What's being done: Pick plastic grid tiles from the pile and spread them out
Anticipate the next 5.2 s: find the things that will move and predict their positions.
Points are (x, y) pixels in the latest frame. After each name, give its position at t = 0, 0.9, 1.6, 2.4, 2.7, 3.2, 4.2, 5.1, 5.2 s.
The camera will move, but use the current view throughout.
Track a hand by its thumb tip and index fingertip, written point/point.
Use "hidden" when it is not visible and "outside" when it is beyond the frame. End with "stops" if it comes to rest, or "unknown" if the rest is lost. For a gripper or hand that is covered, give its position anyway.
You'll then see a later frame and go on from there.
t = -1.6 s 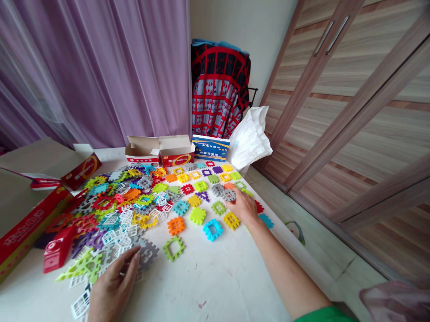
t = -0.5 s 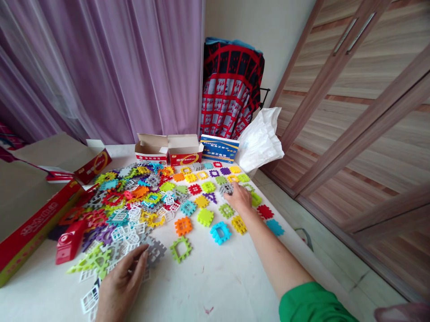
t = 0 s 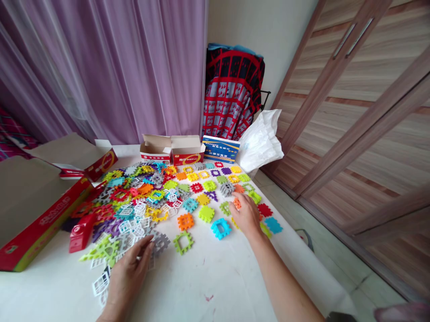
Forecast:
grey grid tile: (159, 241) (184, 258) (207, 236) (203, 237) stops
left hand: (152, 247)/(152, 239) (177, 258)/(177, 245) (185, 253)/(185, 236) (164, 249)/(162, 244) (172, 254)/(174, 238) (180, 251)/(180, 237) (129, 240)/(132, 234) (165, 221)/(162, 220) (164, 218)/(163, 221)
right hand: (232, 202)/(231, 194) (185, 268)/(179, 245) (211, 247)/(207, 231) (201, 223)/(196, 222) (186, 229)/(180, 227) (196, 223)/(188, 223) (221, 179)/(218, 178) (226, 177)/(222, 175) (227, 177)/(224, 174)

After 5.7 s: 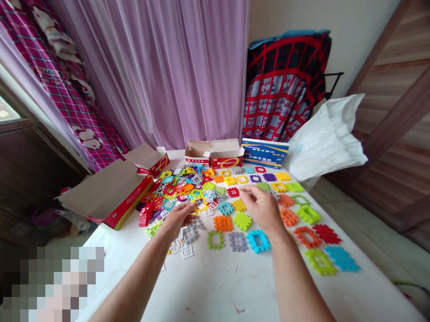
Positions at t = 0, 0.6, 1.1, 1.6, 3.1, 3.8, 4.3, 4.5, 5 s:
yellow frame tile: (196, 207) (210, 204) (210, 208) (212, 206) (281, 184) stops
left hand: (198, 202)/(196, 208) (207, 207)/(203, 211) (209, 209)/(204, 213) (209, 209)/(207, 213) (192, 229)/(195, 218) (190, 229)/(193, 218) (192, 227)/(194, 218) (193, 227)/(197, 220) (188, 237)/(195, 234)
right hand: (241, 193)/(238, 191) (213, 213)/(214, 203) (217, 216)/(213, 198) (220, 213)/(217, 200) (280, 185)/(291, 187) (280, 187)/(289, 188) (285, 204)/(281, 205) (242, 229)/(239, 231) (236, 215)/(232, 217)

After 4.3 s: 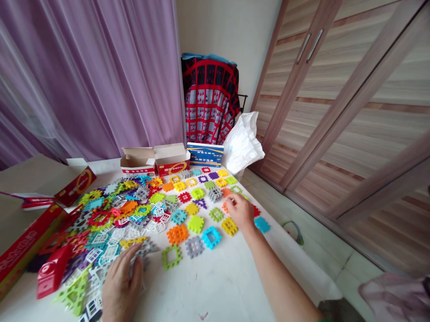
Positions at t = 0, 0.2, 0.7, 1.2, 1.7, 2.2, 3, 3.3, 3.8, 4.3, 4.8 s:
left hand: (140, 258)/(142, 245) (142, 258)/(146, 247) (136, 274)/(145, 265) (144, 264)/(152, 258) (144, 264)/(151, 257) (143, 265)/(149, 258) (142, 266)/(149, 258) (141, 266)/(149, 258) (141, 266)/(148, 258) (142, 266)/(150, 257) (148, 257)/(155, 250)
right hand: (227, 199)/(224, 200) (197, 235)/(194, 239) (189, 223)/(186, 226) (203, 216)/(200, 218) (217, 245)/(216, 230) (209, 242)/(208, 226) (208, 240)/(210, 224) (208, 242)/(210, 225) (208, 240)/(212, 224) (198, 240)/(196, 228) (186, 208)/(182, 205)

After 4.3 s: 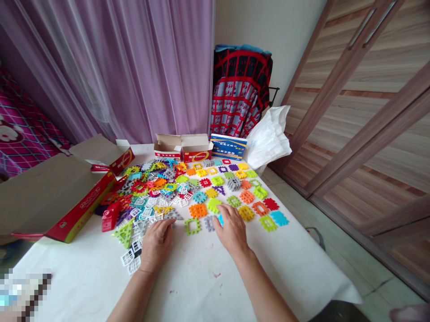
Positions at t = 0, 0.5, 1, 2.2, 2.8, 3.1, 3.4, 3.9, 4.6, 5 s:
lime green frame tile: (170, 187) (170, 187) (172, 186) (188, 203) (236, 202) stops
left hand: (171, 226)/(176, 222) (174, 221)/(179, 218) (174, 190)/(174, 189) (181, 205)/(179, 208) (171, 224)/(171, 219) stops
right hand: (216, 217)/(215, 207) (210, 187)/(205, 184) (219, 183)/(214, 183) (192, 211)/(194, 199) (237, 210)/(245, 204) (233, 212)/(239, 205) stops

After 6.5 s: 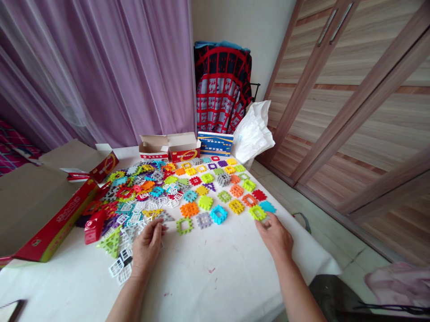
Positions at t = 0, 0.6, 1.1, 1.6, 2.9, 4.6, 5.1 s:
right hand: (258, 221)/(264, 214) (258, 221)/(264, 214) (258, 221)/(265, 214) (259, 221)/(263, 217) (258, 221)/(264, 215) (239, 170)/(245, 170) (244, 169)/(247, 167)

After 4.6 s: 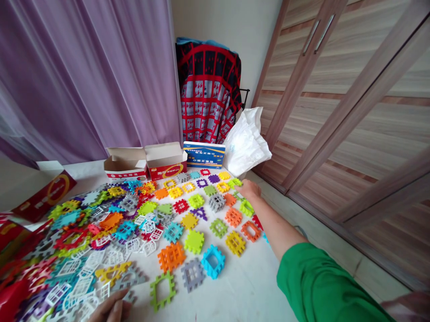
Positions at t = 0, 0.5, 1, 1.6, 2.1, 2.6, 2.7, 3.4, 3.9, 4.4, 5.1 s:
right hand: (234, 187)/(241, 186) (240, 186)/(243, 182) (253, 199)/(250, 199) (235, 235)/(229, 235) (261, 222)/(256, 219) (265, 222)/(259, 219) (263, 223)/(258, 220) (253, 233)/(248, 233) (249, 239)/(246, 237) stops

